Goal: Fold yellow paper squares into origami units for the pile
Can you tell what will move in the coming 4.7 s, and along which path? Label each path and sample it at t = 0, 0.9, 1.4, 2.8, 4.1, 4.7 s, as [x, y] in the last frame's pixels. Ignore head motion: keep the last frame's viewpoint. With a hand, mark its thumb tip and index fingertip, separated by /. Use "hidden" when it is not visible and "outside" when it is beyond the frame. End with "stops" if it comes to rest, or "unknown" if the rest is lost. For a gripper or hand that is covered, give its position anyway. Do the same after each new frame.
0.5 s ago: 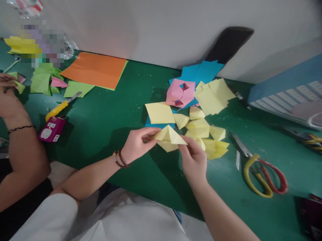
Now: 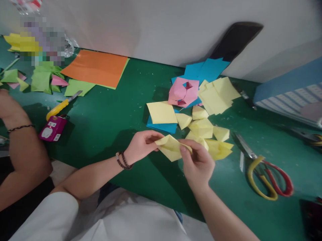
folded pale yellow origami unit: [172, 147] [169, 144] [164, 144] [165, 149] [166, 148] [168, 147]
right hand: [181, 145]/[180, 143] [177, 146]/[176, 139] [172, 150]/[168, 142] [175, 150]/[171, 150] [176, 149]/[167, 147] [172, 148]/[167, 146]

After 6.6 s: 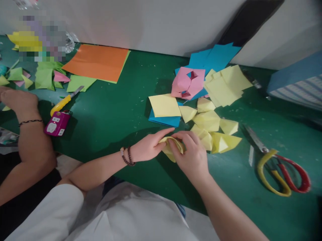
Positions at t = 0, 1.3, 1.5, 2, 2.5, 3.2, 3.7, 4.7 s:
folded pale yellow origami unit: [171, 147] [169, 141] [168, 142] [166, 141] [167, 146] [169, 142] [169, 143] [168, 149]
left hand: [167, 142]/[174, 128] [161, 139]/[158, 142] [163, 139]/[159, 142] [160, 137]/[154, 141] [165, 142]/[163, 145] [165, 139]/[166, 140] [166, 141]/[167, 141] [168, 138]/[158, 143]
right hand: [171, 138]/[172, 138] [175, 138]/[174, 135] [171, 139]/[172, 136] [172, 137]/[170, 133] [170, 141]/[172, 141] [170, 141]/[171, 129] [171, 142]/[168, 136] [171, 140]/[172, 139]

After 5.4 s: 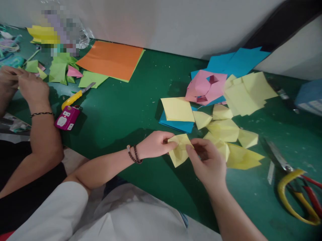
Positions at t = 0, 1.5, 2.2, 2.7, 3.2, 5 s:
folded pale yellow origami unit: [180, 149] [178, 147] [176, 141] [179, 144] [195, 136] [184, 144]
left hand: [177, 144]/[172, 150] [180, 148]/[182, 144] [176, 141]/[180, 138] [182, 143]/[180, 138] [182, 135]/[181, 126] [184, 148]/[187, 127]
right hand: [187, 144]/[188, 142] [182, 146]/[185, 145] [181, 147]/[178, 142] [188, 148]/[188, 146] [199, 140]/[205, 144] unknown

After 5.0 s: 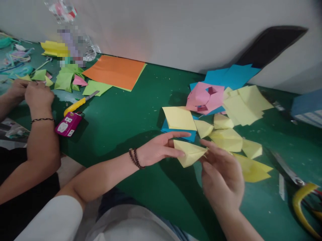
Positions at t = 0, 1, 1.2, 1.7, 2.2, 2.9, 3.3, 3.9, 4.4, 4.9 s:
folded pale yellow origami unit: [189, 153] [192, 158] [194, 159] [193, 159] [192, 153] [188, 147] [188, 148] [190, 151] [191, 153] [191, 147]
left hand: [189, 157]/[191, 135] [190, 162]/[192, 144] [193, 164]/[192, 145] [193, 162]/[191, 145] [188, 153]/[190, 139] [185, 145]/[182, 134] [172, 124]/[179, 129] [179, 138]/[181, 132] [172, 123]/[174, 130] [186, 140]/[184, 133]

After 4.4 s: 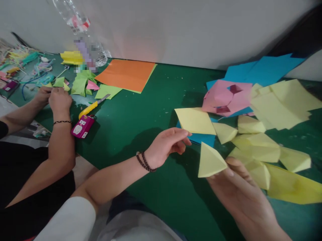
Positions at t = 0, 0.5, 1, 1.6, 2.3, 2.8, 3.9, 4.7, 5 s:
folded pale yellow origami unit: [210, 161] [211, 155] [210, 157] [209, 162] [200, 166] [200, 162] [199, 162] [202, 161] hidden
left hand: [188, 127]/[190, 134] [206, 148]/[202, 138] [204, 161]/[202, 145] [209, 169]/[207, 149] [208, 170]/[210, 154] [207, 174]/[209, 151] [208, 175]/[209, 150] [203, 161]/[207, 145] [196, 139]/[197, 137]
right hand: [223, 167]/[228, 160] [219, 166]/[226, 154] [217, 165]/[222, 157] [210, 167]/[218, 152] [205, 167]/[209, 147] [205, 167]/[209, 147] [205, 165]/[207, 147] [202, 171]/[202, 158] unknown

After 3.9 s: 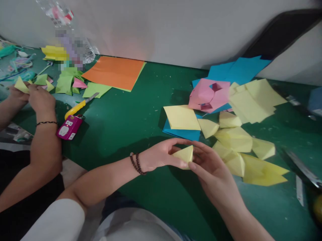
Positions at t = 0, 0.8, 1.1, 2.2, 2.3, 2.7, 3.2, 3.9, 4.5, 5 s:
folded pale yellow origami unit: [185, 156] [187, 155] hidden hidden hidden hidden [213, 124] stops
pale yellow paper square: [182, 118] [182, 118] [182, 118] [182, 118] [178, 116] [178, 119] [185, 132] [164, 170] [168, 167] [167, 166]
left hand: [192, 168]/[194, 145] [188, 155]/[192, 140] [181, 135]/[183, 133] [172, 125]/[172, 126] [170, 123]/[172, 125] [167, 125]/[171, 123] [153, 122]/[161, 111] [157, 185]/[158, 169] [153, 179]/[166, 176] [153, 178]/[166, 174]
right hand: [190, 159]/[192, 142] [187, 164]/[187, 152] unknown

